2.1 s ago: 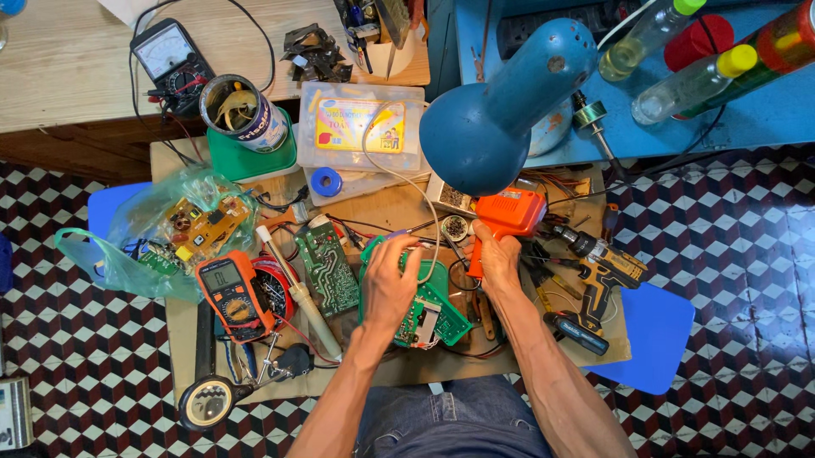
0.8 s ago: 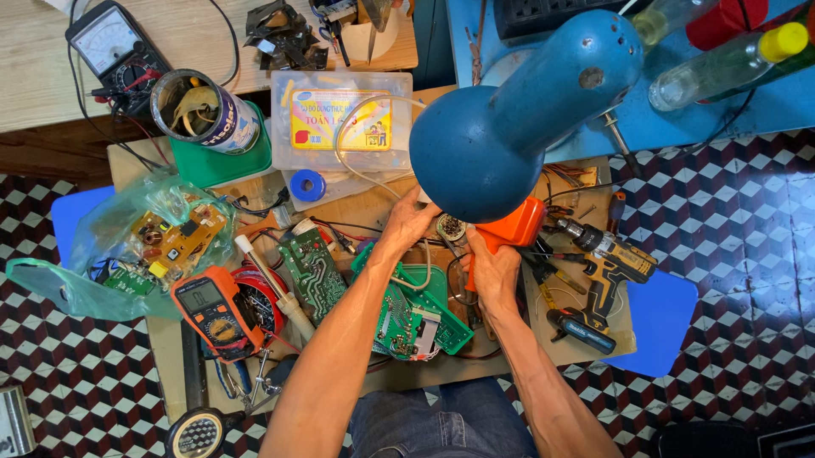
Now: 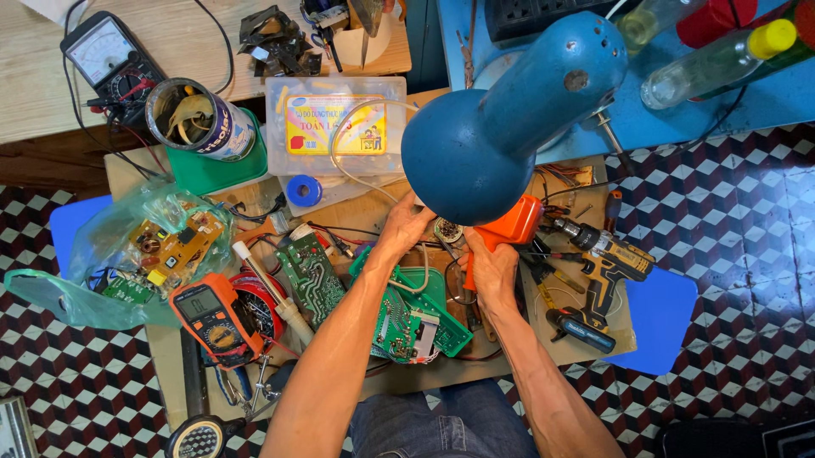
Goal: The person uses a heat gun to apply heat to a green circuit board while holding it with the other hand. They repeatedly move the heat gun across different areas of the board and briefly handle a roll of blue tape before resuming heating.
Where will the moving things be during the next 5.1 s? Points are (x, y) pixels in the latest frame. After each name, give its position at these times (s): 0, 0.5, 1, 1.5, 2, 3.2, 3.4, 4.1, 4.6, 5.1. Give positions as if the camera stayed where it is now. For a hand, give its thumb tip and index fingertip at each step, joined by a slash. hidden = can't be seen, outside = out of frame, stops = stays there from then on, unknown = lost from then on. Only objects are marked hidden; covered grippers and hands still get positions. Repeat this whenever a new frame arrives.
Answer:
orange soldering gun: (509, 224) (507, 223) (508, 227) (503, 231) (502, 235) (522, 256) (521, 253) (540, 275) (514, 281) (511, 288)
left hand: (443, 200)/(429, 183) (442, 199)/(433, 189) (446, 206)/(429, 183) (442, 205)/(426, 184) (439, 208)/(422, 183) (335, 281)/(337, 262) (332, 291)/(336, 273) (334, 288)/(337, 271) (306, 243)/(274, 226) (309, 206)/(283, 188)
right hand: (467, 228)/(466, 241) (465, 228)/(463, 248) (463, 231)/(462, 253) (462, 240)/(460, 252) (463, 248)/(461, 260) (493, 272)/(482, 269) (492, 269)/(481, 268) (491, 290)/(494, 278) (470, 296)/(475, 282) (466, 302)/(473, 283)

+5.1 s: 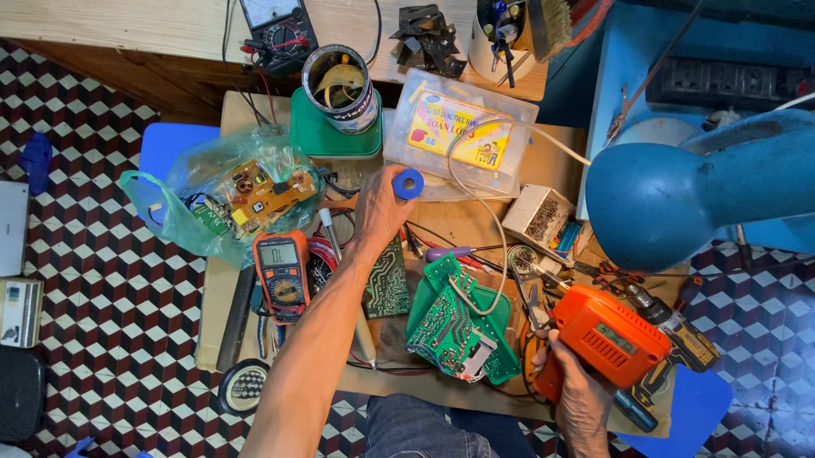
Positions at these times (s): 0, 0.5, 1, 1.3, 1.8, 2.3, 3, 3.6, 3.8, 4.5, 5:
orange soldering gun: (606, 338) (606, 338) (617, 346) (630, 333) (644, 330) (651, 334) (649, 331) (648, 333) stops
small blue spool: (407, 184) (486, 322) (503, 335) (512, 335) (500, 281) (524, 257) stops
left hand: (415, 194)/(400, 169) (508, 352)/(498, 313) (539, 372)/(506, 332) (549, 375)/(523, 321) (541, 311)/(521, 272) (560, 283)/(535, 243) (561, 287)/(541, 246) (562, 287)/(542, 245) (562, 287)/(542, 245) (561, 286)/(538, 245) (557, 283)/(535, 243)
right hand: (554, 336)/(562, 320) (543, 352)/(539, 337) (554, 361)/(561, 347) (564, 347)/(571, 333) (584, 337)/(581, 326) (590, 343)/(595, 329) (590, 341)/(590, 328) (590, 343)/(591, 330) (589, 343)/(588, 328) (588, 345)/(585, 331) (585, 346)/(580, 333)

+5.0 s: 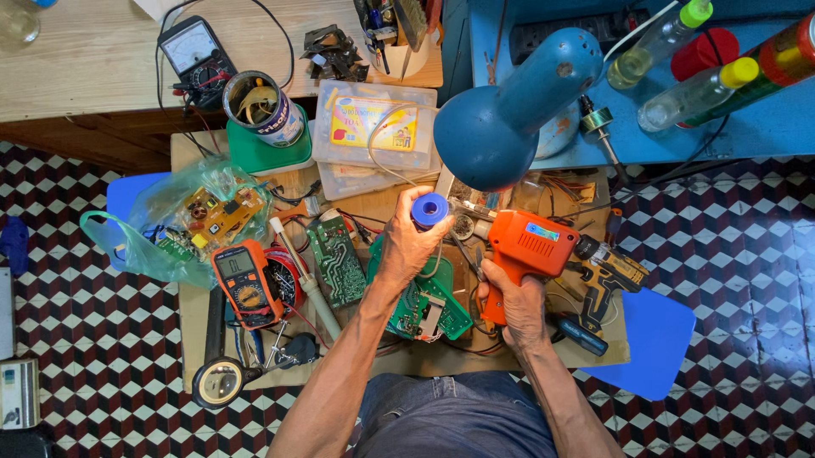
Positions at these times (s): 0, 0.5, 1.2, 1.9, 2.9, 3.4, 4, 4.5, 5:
orange soldering gun: (531, 243) (530, 244) (539, 247) (502, 248) (509, 265) (544, 276) (515, 266) (501, 248) (491, 245)
small blue spool: (429, 210) (428, 211) (358, 208) (323, 176) stops
green circuit board with white cable: (423, 307) (423, 307) (423, 307) (423, 307) (416, 286) stops
left hand: (452, 219)/(428, 192) (449, 220)/(425, 193) (378, 210)/(353, 191) (338, 182)/(316, 165) (371, 299)/(353, 288) (384, 306)/(360, 290) (386, 293)/(365, 277) stops
right hand: (487, 265)/(486, 258) (486, 264)/(485, 259) (495, 265)/(496, 257) (498, 266)/(480, 264) (491, 279)/(479, 276) (499, 306)/(489, 280) (495, 301)/(495, 286) (473, 275)/(484, 275) (466, 272)/(477, 271)

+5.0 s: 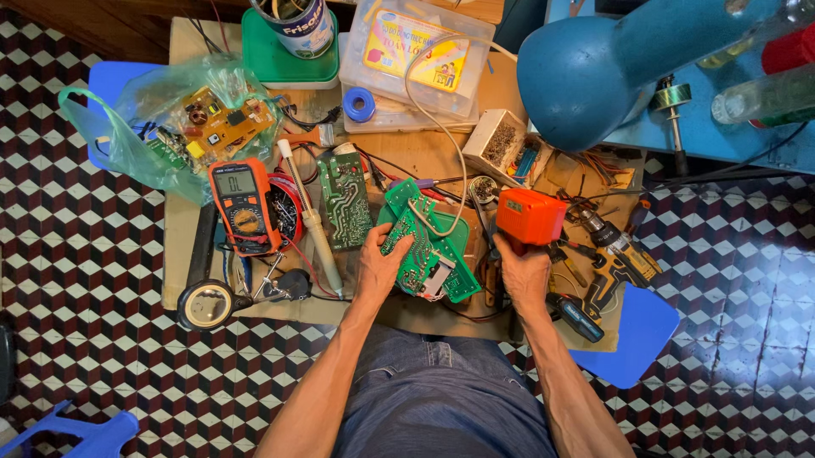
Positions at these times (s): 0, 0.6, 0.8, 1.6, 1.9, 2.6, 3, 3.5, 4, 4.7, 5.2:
orange soldering gun: (530, 218) (553, 239) (549, 253) (508, 262) (504, 262) (502, 260) (496, 257) (493, 255) (493, 254) (481, 262) (480, 260)
left hand: (410, 240)/(387, 226) (410, 240)/(396, 229) (410, 241)/(396, 228) (411, 239)/(408, 228) stops
right hand: (498, 240)/(507, 242) (511, 256)/(512, 256) (503, 272)/(508, 267) (471, 289)/(475, 283) (466, 287)/(472, 282) (466, 287)/(472, 282) (461, 284)/(469, 277) stops

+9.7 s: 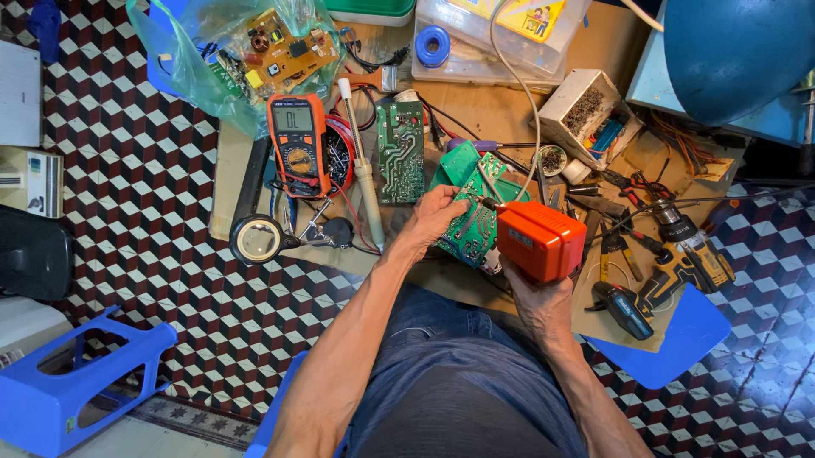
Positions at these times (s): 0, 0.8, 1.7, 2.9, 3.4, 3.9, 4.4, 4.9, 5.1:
orange soldering gun: (540, 240) (627, 235) (612, 200) (627, 205) (656, 162) (646, 155) (677, 196) (587, 233) (583, 231)
green circuit board with white cable: (475, 220) (483, 220) (482, 221) (482, 221) (484, 219) (486, 219) (487, 223) (491, 212) (490, 211)
left hand: (467, 203)/(465, 194) (466, 201)/(466, 190) (464, 206)/(462, 194) (465, 204)/(464, 193) (465, 201)/(465, 190) (465, 202)/(467, 192) (466, 203)/(466, 192) (477, 192)/(477, 181) (477, 192)/(477, 179)
right hand: (504, 263)/(514, 256) (575, 246)/(573, 248) (567, 206)/(559, 215) (578, 211)/(575, 213) (603, 165)/(597, 170) (596, 153)/(587, 167) (615, 199)/(610, 199) (532, 252)/(536, 247) (530, 252)/(534, 248)

